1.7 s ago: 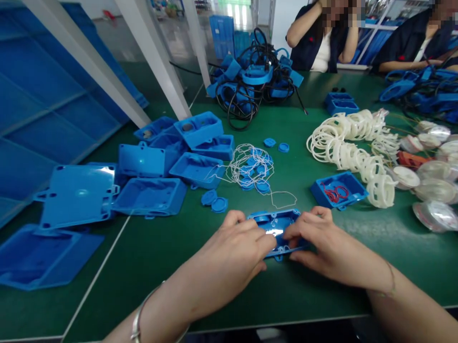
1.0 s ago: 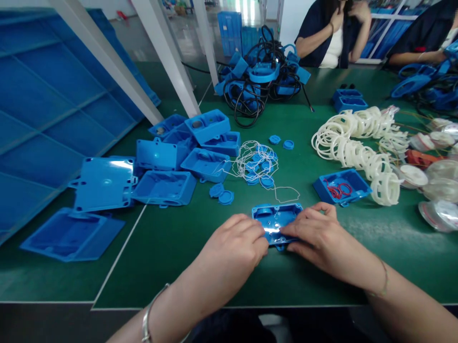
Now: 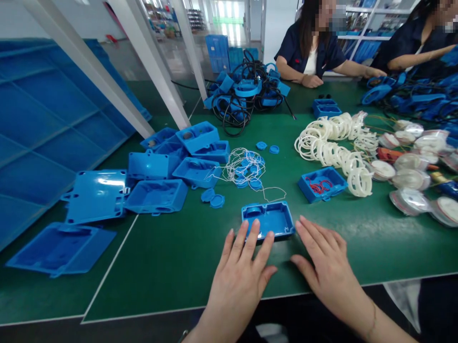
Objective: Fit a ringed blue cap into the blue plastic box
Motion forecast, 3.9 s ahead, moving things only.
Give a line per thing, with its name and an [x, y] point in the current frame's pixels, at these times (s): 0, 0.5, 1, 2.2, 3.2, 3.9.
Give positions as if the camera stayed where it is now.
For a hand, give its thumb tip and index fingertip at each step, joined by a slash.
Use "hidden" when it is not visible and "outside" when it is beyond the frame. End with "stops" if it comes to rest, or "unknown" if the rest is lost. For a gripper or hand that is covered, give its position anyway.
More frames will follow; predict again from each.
left hand: [276, 264]/[274, 235] [265, 250]/[258, 217] [253, 232]/[249, 204] [246, 247]/[244, 211] [251, 253]/[244, 209] [247, 246]/[242, 209]
right hand: [295, 254]/[293, 229] [288, 242]/[291, 208] [276, 232]/[280, 202] [231, 274]/[232, 226] [278, 232]/[273, 206] [240, 281]/[238, 231]

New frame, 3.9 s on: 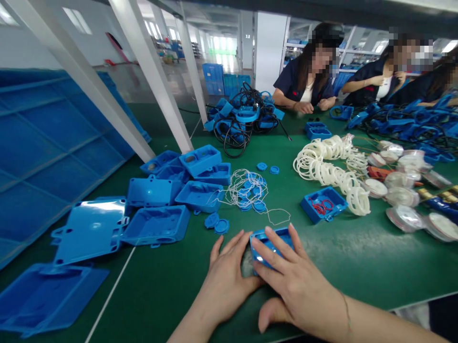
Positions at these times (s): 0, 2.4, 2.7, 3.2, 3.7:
blue plastic box: [272, 248] [320, 139] stops
blue plastic box with side hole: [201, 159] [247, 198] [292, 263] stops
left hand: [261, 275]/[253, 233] [240, 223]/[247, 221] [289, 297]/[295, 297] [265, 232]/[264, 227] [250, 221]/[251, 217]

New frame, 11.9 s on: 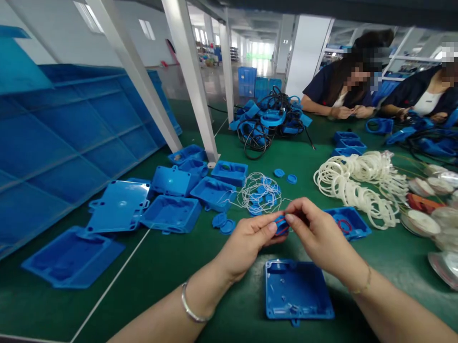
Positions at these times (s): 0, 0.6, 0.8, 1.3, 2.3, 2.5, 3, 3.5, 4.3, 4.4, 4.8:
blue plastic box with side hole: [297, 291] [297, 291] [297, 291] [297, 291] [297, 291] [297, 291] [297, 291] [295, 272] [270, 241] stops
round blue cap: [281, 225] [277, 223] [275, 220] [273, 219] [274, 223] [272, 223] [290, 209] [312, 245] [298, 222] [298, 223] [294, 228]
red rubber ring: [282, 227] [279, 229] [276, 226] [273, 221] [276, 220] [275, 219] [292, 209] [313, 244] [301, 222] [300, 224] [296, 228]
left hand: [280, 227]/[286, 213] [271, 222]/[277, 210] [271, 222]/[275, 207] [273, 230]/[273, 206] [280, 237]/[271, 217] [277, 235]/[268, 216] [286, 248]/[278, 213] [272, 267]/[286, 227] [260, 209]/[261, 202] [258, 208]/[260, 202] [261, 211]/[263, 201]
right hand: [288, 218]/[286, 219] [288, 222]/[285, 220] [286, 221]/[281, 216] [279, 226]/[281, 217] [286, 228]/[288, 211] [287, 228]/[289, 213] [294, 224]/[288, 198] [314, 252]/[313, 234] [299, 231]/[298, 204] [296, 234]/[296, 208] [296, 240]/[293, 218]

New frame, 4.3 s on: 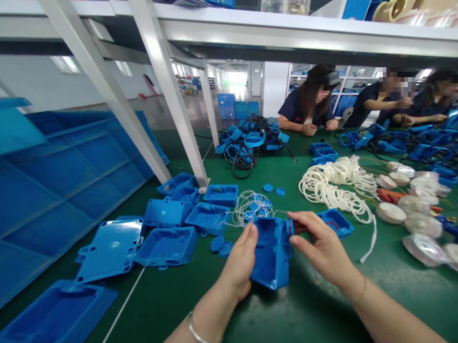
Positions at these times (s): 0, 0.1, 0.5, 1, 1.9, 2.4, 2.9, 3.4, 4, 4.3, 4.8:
blue plastic box with side hole: [270, 252] [269, 250] [271, 252] [270, 256] [274, 257] [273, 257] [272, 258] [276, 258] [275, 258] [277, 254] [272, 260]
round blue cap: [290, 229] [290, 231] [289, 235] [288, 240] [293, 239] [291, 241] [290, 243] [294, 238] [294, 240] [296, 238] [291, 242]
red rubber ring: [292, 229] [292, 231] [290, 235] [291, 236] [294, 239] hidden hidden hidden [294, 239] stops
left hand: [256, 224]/[257, 218] [255, 224]/[256, 218] [258, 225]/[258, 217] [260, 227]/[261, 223] [260, 229]/[261, 218] [261, 227]/[262, 219] [262, 228]/[263, 220] [260, 229]/[264, 218] [259, 228]/[263, 218] [261, 229]/[263, 217] [266, 228]/[271, 227]
right hand: [292, 237]/[288, 214] [290, 241]/[286, 217] [292, 246]/[286, 227] [293, 251]/[283, 237] [293, 249]/[291, 230] [297, 250]/[287, 235] [297, 251]/[287, 238] [294, 252]/[293, 229] [295, 251]/[292, 231] [297, 244]/[295, 228] [298, 254]/[287, 245]

